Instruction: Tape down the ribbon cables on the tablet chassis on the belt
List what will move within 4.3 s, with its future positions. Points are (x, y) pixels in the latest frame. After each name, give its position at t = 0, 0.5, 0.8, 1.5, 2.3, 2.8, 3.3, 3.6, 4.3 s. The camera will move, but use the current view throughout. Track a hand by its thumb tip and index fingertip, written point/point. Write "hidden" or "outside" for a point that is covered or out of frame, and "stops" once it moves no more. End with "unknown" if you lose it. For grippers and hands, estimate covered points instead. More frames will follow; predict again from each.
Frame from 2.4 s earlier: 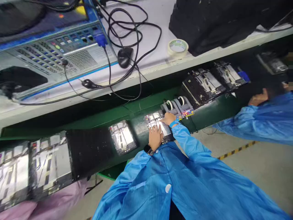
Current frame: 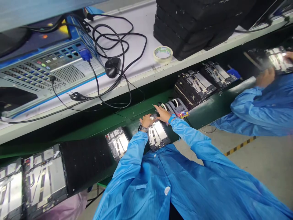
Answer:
white tape strip: (154, 106) (150, 110) (149, 111) (153, 106) (139, 114) (141, 120) (142, 121) (139, 117) (143, 121)
left hand: (156, 119)/(152, 115) (156, 120)/(153, 115) (156, 120)/(152, 115) (154, 118)/(152, 113) (145, 127)/(141, 123) stops
right hand: (157, 116)/(155, 104) (157, 119)/(151, 111) (157, 119)/(151, 112) (157, 120)/(154, 107) (144, 122)/(140, 114) (148, 128)/(142, 120) (149, 126)/(143, 121) (146, 124)/(140, 118) (145, 126)/(144, 121)

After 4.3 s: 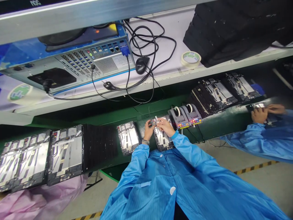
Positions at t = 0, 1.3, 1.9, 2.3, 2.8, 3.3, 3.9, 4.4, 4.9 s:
silver and black tablet chassis: (164, 134) (164, 134) (164, 133) (156, 134) (128, 137) stops
white tape strip: hidden hidden hidden (182, 133) (182, 133) (183, 133) (159, 128) (156, 126) (156, 126)
left hand: (154, 125)/(151, 120) (155, 125)/(155, 123) (157, 130)/(152, 124) (151, 138)/(144, 132) (123, 139)/(119, 137) (139, 130)/(137, 127) (152, 130)/(152, 128) (153, 128)/(153, 128) (155, 128)/(153, 128)
right hand: (157, 125)/(156, 120) (162, 129)/(156, 124) (173, 133)/(175, 126) (163, 141)/(165, 132) (138, 148)/(138, 138) (183, 129)/(183, 130) (165, 129)/(166, 130) (161, 127)/(161, 128) unknown

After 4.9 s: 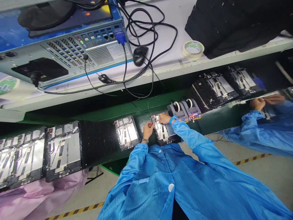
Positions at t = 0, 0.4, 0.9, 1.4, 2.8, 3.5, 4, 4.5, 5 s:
white tape strip: hidden hidden hidden hidden (193, 121) (192, 125) (178, 120) (163, 114) (163, 114)
white tape strip: hidden hidden hidden hidden hidden (198, 122) (183, 113) (167, 103) (165, 104)
left hand: (155, 123)/(153, 123) (155, 125)/(153, 124) (156, 125)/(153, 122) (168, 135)/(167, 127) (165, 133)/(162, 124) (165, 130)/(164, 124) (168, 119)/(164, 114) (166, 116)/(162, 111) (166, 117)/(161, 112)

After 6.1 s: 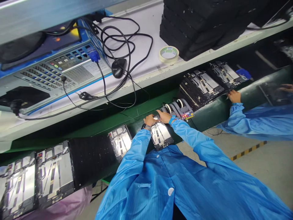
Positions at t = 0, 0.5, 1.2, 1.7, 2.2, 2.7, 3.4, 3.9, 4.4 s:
white tape strip: (157, 110) (158, 109) (146, 119) (144, 120) (142, 121) (148, 121) (147, 128) stops
left hand: (160, 120)/(154, 116) (159, 121)/(154, 116) (148, 129)/(145, 126) (148, 128)/(146, 126) (148, 127)/(147, 126) (148, 126)/(145, 124) (148, 127)/(147, 123) stops
right hand: (160, 120)/(157, 110) (160, 121)/(159, 108) (152, 126)/(147, 119) (151, 125)/(145, 120) (150, 124)/(143, 121) (149, 127)/(149, 122) (151, 128)/(149, 127) (152, 125)/(149, 127) (154, 129)/(149, 127)

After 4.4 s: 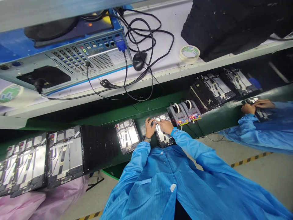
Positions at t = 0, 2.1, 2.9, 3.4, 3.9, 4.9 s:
silver and black tablet chassis: (164, 130) (127, 135) (128, 136) (128, 139) stops
white tape strip: hidden (182, 129) (182, 129) (182, 129) (182, 129) (159, 129)
left hand: (155, 123)/(156, 121) (121, 138)/(117, 137) (117, 140)/(124, 138) (119, 142)/(126, 140) unknown
right hand: (161, 126)/(157, 123) (134, 143)/(135, 136) unknown

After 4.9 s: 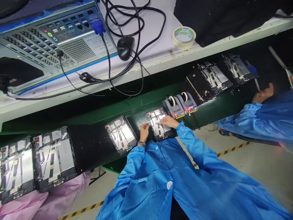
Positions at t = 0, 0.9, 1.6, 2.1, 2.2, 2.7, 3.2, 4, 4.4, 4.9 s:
white tape strip: hidden hidden hidden hidden hidden hidden (175, 119) (187, 123) (188, 119) (192, 115)
white tape strip: hidden hidden hidden hidden hidden hidden hidden (192, 116) (194, 114) (199, 114)
left hand: (148, 125)/(148, 124) (149, 122)/(149, 122) (151, 121)/(149, 121) (161, 131)/(161, 124) (162, 132)/(161, 123) (162, 131)/(161, 123) (158, 130)/(154, 122) (157, 130)/(155, 122) (157, 131)/(155, 123) (163, 119)/(158, 113)
right hand: (160, 122)/(162, 124) (154, 121)/(155, 121) unknown

